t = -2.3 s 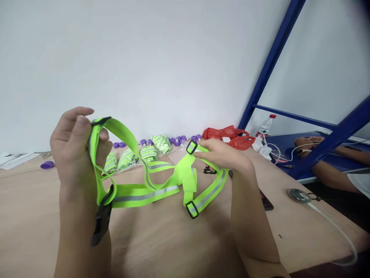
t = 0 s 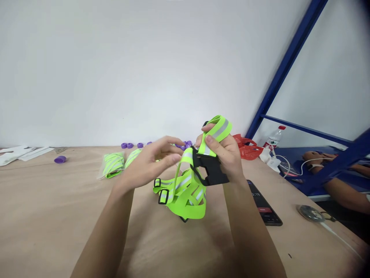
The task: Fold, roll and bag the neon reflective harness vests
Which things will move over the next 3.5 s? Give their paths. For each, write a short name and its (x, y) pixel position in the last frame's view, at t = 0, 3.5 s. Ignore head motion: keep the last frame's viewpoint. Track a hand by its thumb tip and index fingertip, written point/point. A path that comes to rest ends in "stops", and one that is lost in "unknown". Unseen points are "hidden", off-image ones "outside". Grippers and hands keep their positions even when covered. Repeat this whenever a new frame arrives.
neon reflective harness vest: (190, 181) (154, 185)
left hand: (182, 156)/(186, 147) (173, 150)/(174, 128)
right hand: (205, 135)/(202, 130) (156, 214)/(151, 195)

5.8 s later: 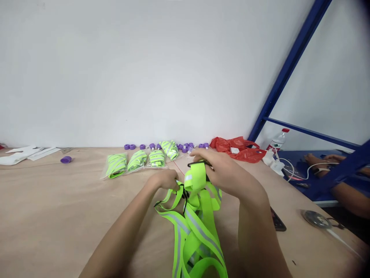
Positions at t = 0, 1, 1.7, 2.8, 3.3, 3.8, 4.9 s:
neon reflective harness vest: (195, 216) (160, 200) (159, 194) (180, 191) (184, 187) (184, 188) (168, 179)
left hand: (176, 189)/(176, 187) (144, 138)/(138, 138) (143, 140)/(140, 132) (190, 169)/(189, 171) (194, 153)/(191, 161) (193, 153)/(189, 163) (176, 145)/(167, 157)
right hand: (205, 164)/(190, 157) (203, 178)/(188, 183) (195, 169)/(177, 175) (204, 158)/(192, 154) (203, 158)/(191, 151) (200, 158)/(190, 150) (185, 150)/(187, 152)

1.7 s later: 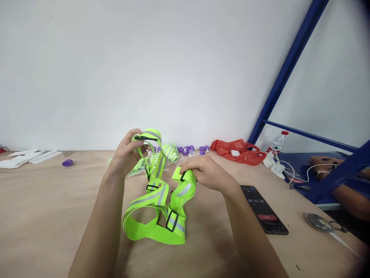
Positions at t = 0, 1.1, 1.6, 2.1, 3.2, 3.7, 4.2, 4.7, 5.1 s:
neon reflective harness vest: (161, 197) (181, 194) (185, 190) (186, 191) (169, 182) (184, 184) (177, 198) (178, 194) (184, 191)
left hand: (146, 144)/(142, 136) (191, 172)/(190, 174) (195, 156)/(192, 164) (194, 156)/(190, 166) (177, 148)/(168, 160) (174, 157)/(169, 161) (177, 165)/(176, 165) (189, 159)/(184, 166) (171, 143)/(169, 146)
right hand: (196, 172)/(179, 178) (205, 161)/(192, 157) (203, 161)/(192, 154) (201, 161)/(191, 153) (187, 154)/(188, 155) (207, 144)/(209, 145) (193, 157)/(197, 160) (186, 157)/(184, 153) (203, 143)/(200, 143)

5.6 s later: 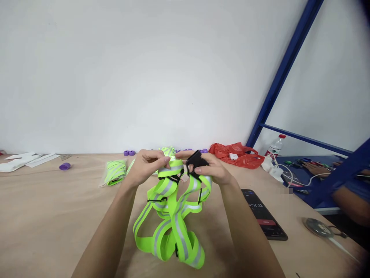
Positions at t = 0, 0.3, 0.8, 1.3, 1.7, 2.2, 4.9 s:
neon reflective harness vest: (173, 207) (174, 208) (176, 208) (173, 215) (173, 216) (178, 211) (166, 225)
left hand: (170, 157)/(168, 169) (173, 157)/(169, 168) (172, 160)/(170, 168) (166, 170)/(160, 178) (166, 173)/(161, 188) (170, 157)/(164, 171) (76, 223)/(73, 200)
right hand: (195, 171)/(191, 171) (181, 174)/(178, 174) (179, 168)/(173, 168) (173, 176)/(169, 180) (173, 175)/(171, 178) (178, 171)/(177, 173) (213, 268)/outside

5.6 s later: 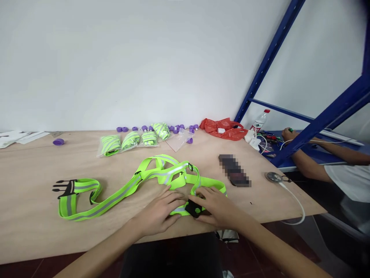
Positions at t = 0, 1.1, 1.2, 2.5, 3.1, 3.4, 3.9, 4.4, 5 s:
neon reflective harness vest: (165, 179) (159, 177) (159, 177) (163, 160) (168, 153) (168, 153) (166, 158) (159, 152) (153, 149)
left hand: (179, 215)/(190, 203) (203, 262)/(207, 232) (185, 254)/(192, 240) (160, 129)/(163, 122) (168, 126)/(166, 137) (169, 128)/(171, 122) (164, 126)/(160, 136) (140, 109)/(146, 112) (104, 95)/(92, 75)
right hand: (201, 214)/(189, 198) (188, 205)/(187, 207) (185, 211)/(183, 213) (170, 131)/(174, 133) (174, 111)/(174, 109) (175, 113)/(172, 111) (184, 108)/(180, 109) (169, 133)/(168, 131) (175, 154)/(171, 150)

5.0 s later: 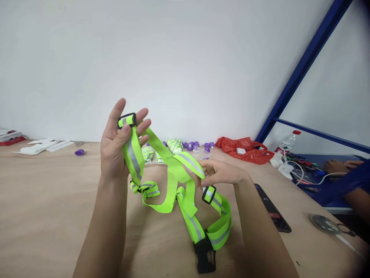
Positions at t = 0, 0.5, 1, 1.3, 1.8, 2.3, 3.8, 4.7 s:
neon reflective harness vest: (176, 181) (171, 177) (165, 178) (165, 176) (164, 174) (160, 174) (194, 158) (197, 165)
left hand: (134, 122)/(125, 102) (116, 116)/(110, 107) (99, 118)/(87, 114) (88, 120)/(75, 116) (80, 118)/(69, 116) (78, 122)/(64, 119) (130, 133)/(116, 110) (124, 130)/(121, 113)
right hand: (200, 187)/(193, 180) (196, 174)/(192, 165) (197, 163)/(208, 163) (199, 165)/(195, 162) (198, 158)/(193, 157) (202, 151)/(202, 150) (256, 133)/(266, 113) (281, 133)/(303, 115)

